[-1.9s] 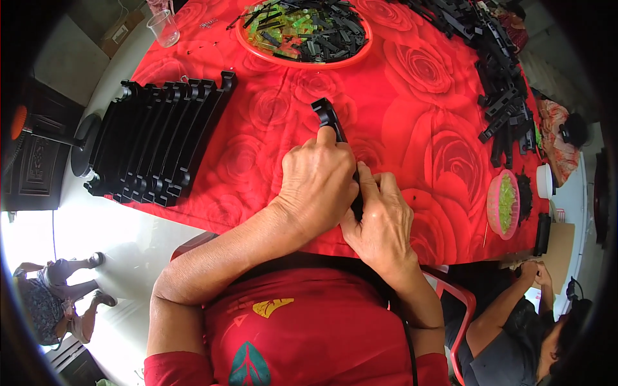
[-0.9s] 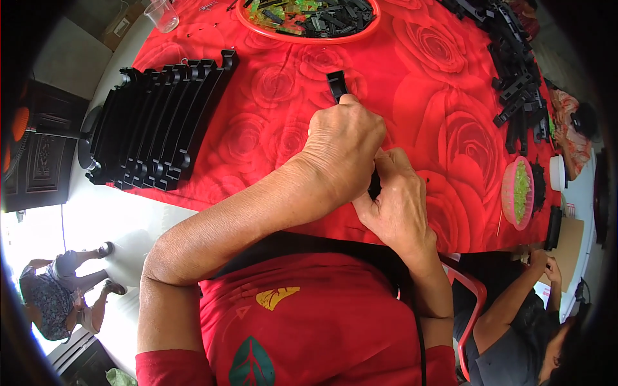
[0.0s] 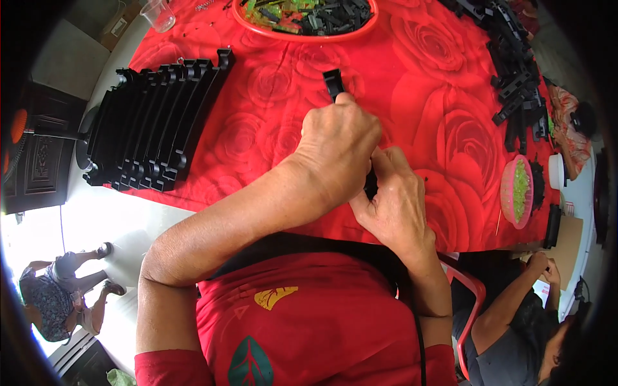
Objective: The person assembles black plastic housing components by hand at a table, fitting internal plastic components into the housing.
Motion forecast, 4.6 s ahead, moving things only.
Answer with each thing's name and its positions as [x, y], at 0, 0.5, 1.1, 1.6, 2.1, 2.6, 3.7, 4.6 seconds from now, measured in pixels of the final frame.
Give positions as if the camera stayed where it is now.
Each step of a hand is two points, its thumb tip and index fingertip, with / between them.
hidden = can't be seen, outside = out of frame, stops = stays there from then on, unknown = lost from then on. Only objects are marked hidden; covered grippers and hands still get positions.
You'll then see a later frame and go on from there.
long black plastic housing: [354, 133] [331, 172] [346, 164] [345, 165] [346, 164] [348, 163] [350, 154] [342, 196]
left hand: [355, 159]/[345, 139] [345, 183]/[338, 154] [347, 174]/[335, 174] [349, 171]/[332, 171] [348, 170]/[333, 170] [347, 169]/[338, 165] [347, 166]/[337, 163] [336, 208]/[339, 200]
right hand: [354, 180]/[368, 145] [387, 187]/[363, 156] [380, 172]/[378, 151] [365, 166]/[365, 159] [362, 169]/[368, 166] [361, 169]/[364, 157] [382, 161]/[390, 140] [380, 204]/[370, 194]

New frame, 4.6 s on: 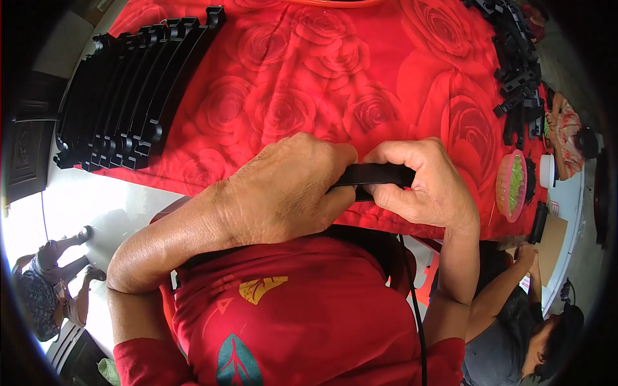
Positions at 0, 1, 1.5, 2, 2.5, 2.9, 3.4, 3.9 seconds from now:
long black plastic housing: [340, 176] [317, 157] [334, 121] [332, 116] [360, 108] [367, 110] stops
left hand: [334, 189]/[337, 179] [331, 169]/[336, 156] [310, 135]/[308, 110] [334, 144]/[318, 112] [349, 123]/[346, 98] [351, 128]/[352, 111] [351, 127]/[355, 99] [352, 125]/[356, 87]
right hand: [382, 187]/[371, 175] [365, 180]/[359, 169] [367, 155]/[364, 151] [334, 167]/[355, 119] [337, 158]/[372, 104] [339, 160]/[368, 113] [342, 156]/[375, 106] [344, 154]/[375, 104]

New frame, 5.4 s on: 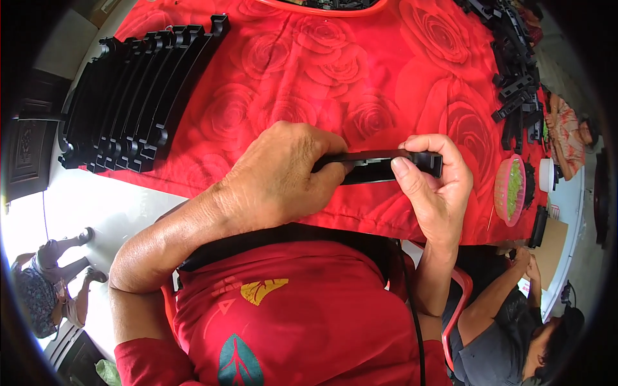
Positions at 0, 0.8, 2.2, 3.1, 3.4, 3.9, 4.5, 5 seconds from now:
long black plastic housing: [350, 167] [342, 166] [336, 162] [335, 129] stops
left hand: [340, 165]/[337, 163] [321, 166]/[326, 141] [328, 165]/[325, 154] [329, 141]/[317, 125] [332, 141]/[321, 119] stops
right hand: [393, 158]/[408, 146] [376, 183]/[385, 185] [361, 188]/[370, 178] [328, 168]/[349, 127] stops

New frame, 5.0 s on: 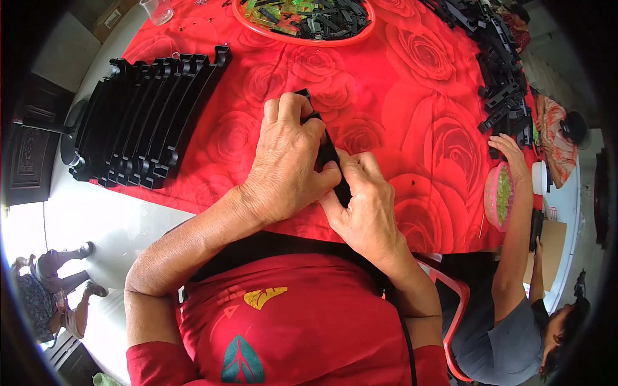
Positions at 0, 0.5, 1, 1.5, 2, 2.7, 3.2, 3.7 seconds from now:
long black plastic housing: [326, 148] [327, 148] [335, 141] [330, 149] [322, 156] [332, 193] [332, 200] [338, 208]
left hand: [323, 165]/[315, 141] [323, 164]/[316, 139] [321, 137]/[316, 125] [329, 148]/[335, 141] [301, 126]/[338, 137] [351, 173]/[361, 173] [332, 206]/[343, 194] [341, 220]/[344, 192]

